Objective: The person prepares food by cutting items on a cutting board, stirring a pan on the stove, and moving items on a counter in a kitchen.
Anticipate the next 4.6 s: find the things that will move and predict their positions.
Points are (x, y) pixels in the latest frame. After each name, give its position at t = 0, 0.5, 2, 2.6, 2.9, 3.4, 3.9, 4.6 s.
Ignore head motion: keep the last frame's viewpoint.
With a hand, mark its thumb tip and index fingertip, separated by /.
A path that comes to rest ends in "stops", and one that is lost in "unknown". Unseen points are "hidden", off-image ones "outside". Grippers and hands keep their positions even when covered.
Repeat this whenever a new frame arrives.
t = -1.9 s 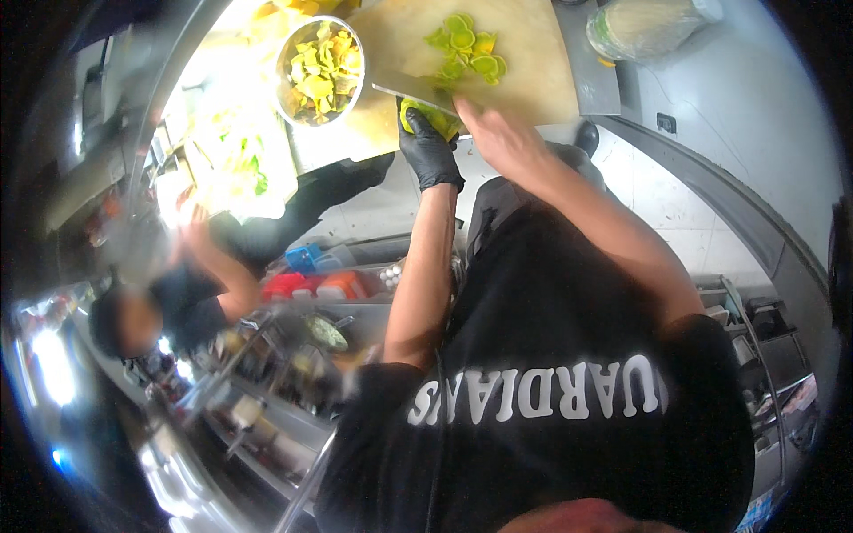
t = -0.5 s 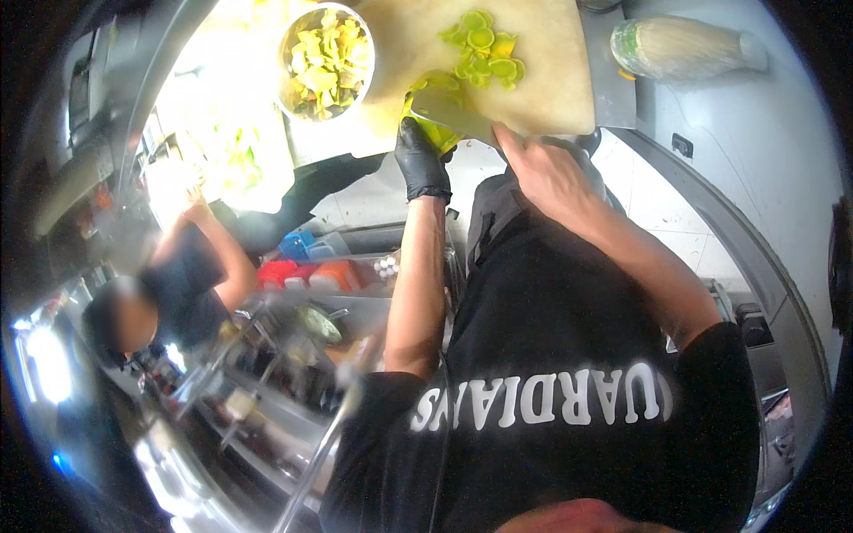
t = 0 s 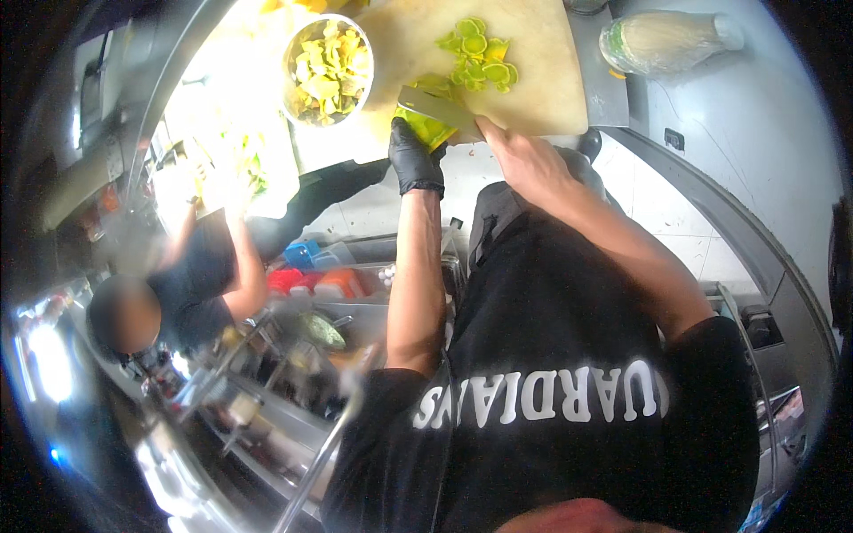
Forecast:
steel cleaver: (439, 109) (470, 88) (446, 111) (465, 77) (472, 83) (454, 77) (475, 87) (436, 82)
left hand: (390, 116)/(410, 111) (386, 113)/(406, 104) (412, 98)/(402, 96) (392, 96)/(393, 94) (395, 97)/(401, 96) (394, 94)/(399, 92) (407, 88)/(399, 88) (419, 90)/(406, 90)
right hand: (506, 148)/(486, 113) (506, 136)/(508, 107) (512, 151)/(495, 124) (499, 107)/(490, 61) (500, 118)/(489, 68) (489, 101)/(473, 55) (518, 120)/(499, 71) (524, 134)/(469, 91)

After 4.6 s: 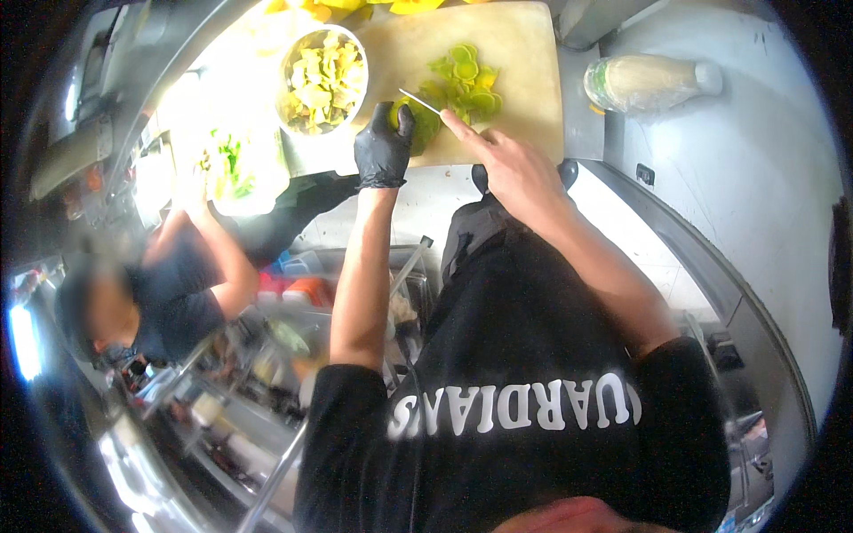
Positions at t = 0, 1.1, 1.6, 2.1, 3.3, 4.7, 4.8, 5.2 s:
steel cleaver: (424, 104) (453, 105) (465, 101) (473, 86) (472, 100) (512, 94) (491, 91) (534, 99)
green pumpkin chunk: (417, 123) (411, 125) (420, 124) (420, 121) (426, 117) (353, 0) stops
bunch of green pumpkin peels: (467, 85) (467, 85) (467, 85) (467, 85) (467, 85) (467, 85) (465, 105) (468, 95)
left hand: (406, 110)/(394, 108) (399, 106)/(393, 98) (411, 118)/(397, 115) (411, 126)/(398, 115) (420, 120)/(406, 112) (475, 99)/(453, 55) (481, 106)/(447, 51) (484, 109)/(453, 46)
right hand: (501, 160)/(454, 116) (481, 130)/(478, 90) (496, 137)/(486, 91) (512, 130)/(497, 87) (505, 137)/(496, 94) (545, 140)/(531, 94) (550, 143)/(526, 110) (568, 152)/(565, 123)

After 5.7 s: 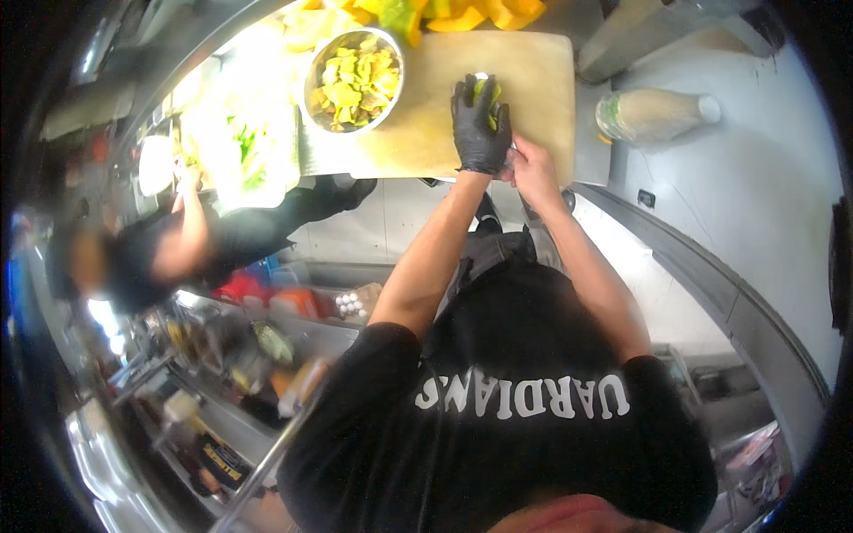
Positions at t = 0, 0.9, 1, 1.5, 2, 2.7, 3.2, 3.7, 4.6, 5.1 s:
steel cleaver: (496, 123) (520, 103) (529, 110) (512, 130) (473, 129) (544, 126) (491, 150) (505, 146) (498, 108) (482, 103)
round metal bowl of peels: (353, 81) (356, 82) (382, 67) stops
bunch of green pumpkin peels: (485, 103) (291, 115) (291, 115) (291, 115) hidden hidden hidden hidden hidden hidden
brown-skinned pumpkin wedge: hidden hidden hidden hidden (317, 77) (475, 122) (461, 130) (468, 133) (476, 119) (469, 124)
left hand: (512, 113)/(498, 84) (337, 109)/(306, 104) (363, 105)/(332, 96) (320, 69)/(316, 80) (314, 71)/(294, 90) (479, 141)/(473, 112) (449, 126)/(432, 112) (457, 122)/(445, 113) (472, 122)/(451, 104) (486, 132)/(456, 114)
right hand: (513, 153)/(510, 131) (540, 141)/(544, 118) (549, 146)/(554, 124) (534, 167)/(538, 145) (496, 159)/(492, 135) (556, 165)/(563, 149) (532, 205)/(534, 197) (533, 202)/(537, 190) (524, 159)/(528, 153) (518, 156)/(523, 147)

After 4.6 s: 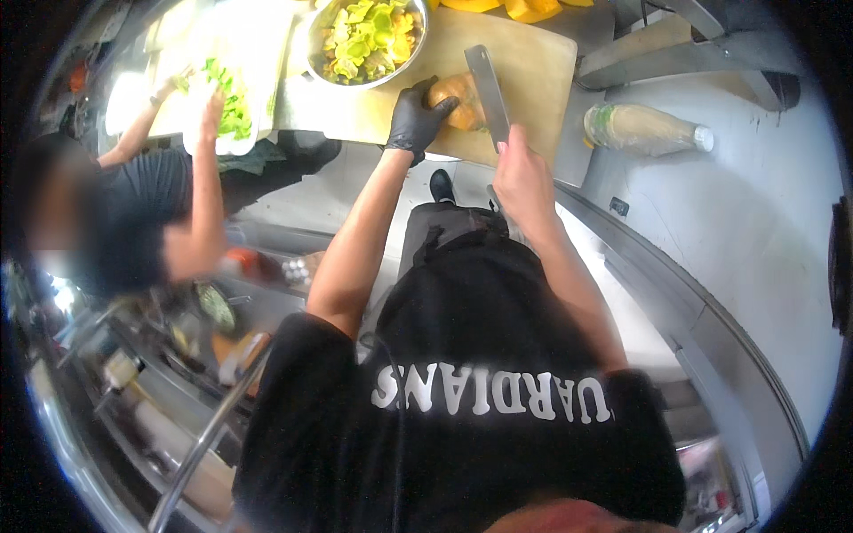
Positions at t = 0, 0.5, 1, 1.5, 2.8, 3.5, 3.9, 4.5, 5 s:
steel cleaver: (488, 93) (470, 86) (488, 120) (471, 121) (464, 116) (453, 107) (459, 95) (454, 117) (454, 89)
brown-skinned pumpkin wedge: (458, 101) (451, 105) (458, 117) (446, 115) (444, 114) (437, 114) (442, 118) (431, 110) (436, 112)
left hand: (455, 104)/(435, 83) (467, 116)/(439, 93) (457, 102)/(441, 90) (444, 102)/(434, 93) (436, 96)/(421, 90) (421, 97)/(417, 92) (427, 99)/(420, 91) (421, 96)/(415, 93) (429, 94)/(423, 90)
right hand: (504, 147)/(509, 142) (496, 144)/(502, 136) (507, 172)/(513, 167) (501, 180)/(505, 171) (502, 174)/(503, 160) (482, 163)/(488, 157) (480, 150)/(482, 139) (480, 179)/(485, 176) (471, 140)/(475, 124)

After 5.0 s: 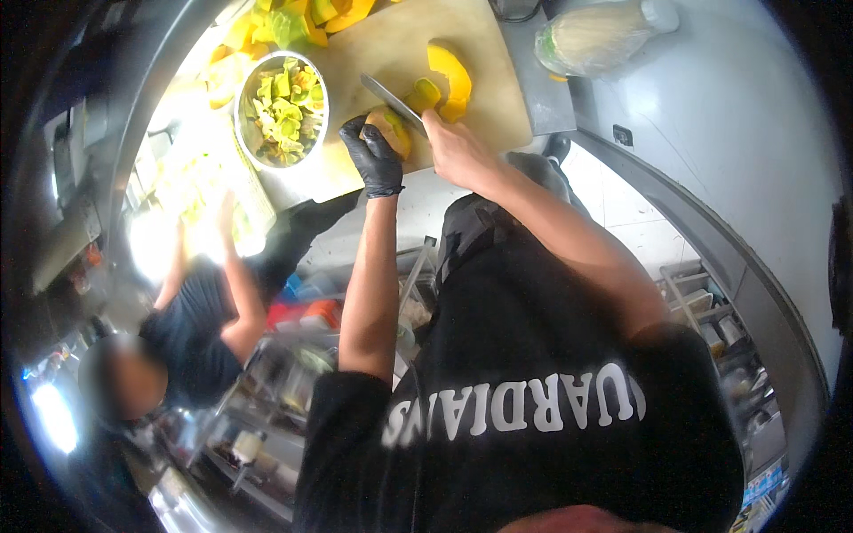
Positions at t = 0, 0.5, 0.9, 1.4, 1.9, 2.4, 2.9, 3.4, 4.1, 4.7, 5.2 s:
steel cleaver: (392, 101) (382, 134) (393, 100) (408, 111) (418, 132) (404, 142) (393, 134) (394, 117) (400, 139) (413, 116) (412, 106)
brown-skinned pumpkin wedge: (389, 133) (383, 129) (390, 132) (391, 131) (395, 143) (397, 140) (398, 140) (399, 143) (388, 136) (394, 138) (337, 98)
left hand: (369, 123)/(367, 118) (368, 124)/(365, 121) (369, 124)/(363, 124) (371, 131)/(367, 124) (389, 138)/(370, 140) (384, 132)/(370, 137) (382, 138)/(370, 135) (387, 140)/(370, 131) (374, 129)/(360, 134) (376, 138)/(361, 142) (336, 92)/(294, 101)
right hand: (438, 140)/(433, 121) (452, 165)/(445, 148) (440, 129)/(436, 118) (459, 150)/(459, 136) (480, 169)/(475, 154) (465, 180)/(465, 172) (463, 158)/(454, 144) (455, 148)/(447, 133) (470, 176)/(464, 163) (464, 153)/(457, 140) (460, 142)/(455, 135)

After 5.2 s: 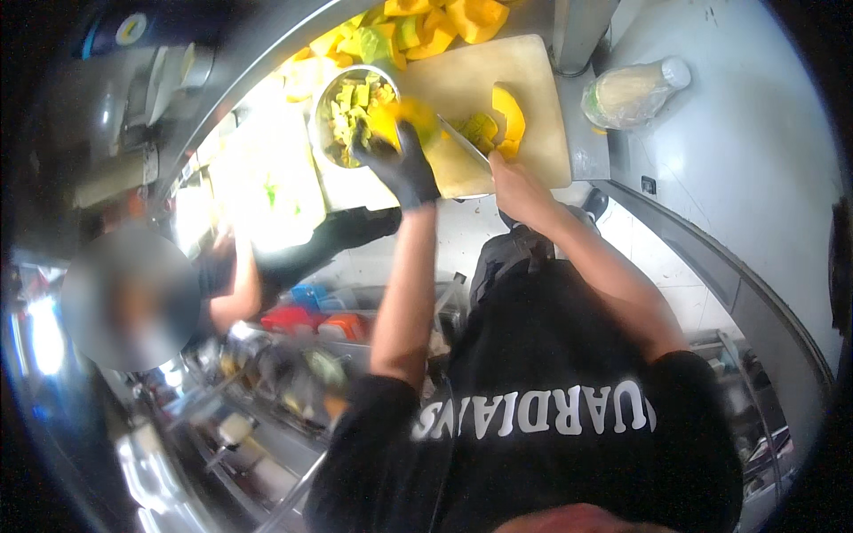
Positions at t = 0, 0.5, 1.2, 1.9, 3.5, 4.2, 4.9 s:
steel cleaver: (464, 141) (438, 132) (469, 149) (466, 169) (445, 137) (433, 153) (445, 158)
curved orange pumpkin slice: (509, 120) (509, 120) (452, 161) (457, 178) (453, 173) stops
left hand: (401, 117)/(363, 118) (504, 79)/(473, 63) (436, 144)/(423, 152) (439, 163)/(425, 171) (430, 154)/(422, 153) (426, 152)/(420, 159) (428, 157)/(431, 164)
right hand: (502, 180)/(498, 173) (494, 184)/(490, 172) (514, 189)/(515, 179) (508, 205)/(509, 198) (482, 162)/(483, 153) (482, 183)/(479, 174) (491, 192)/(489, 184)

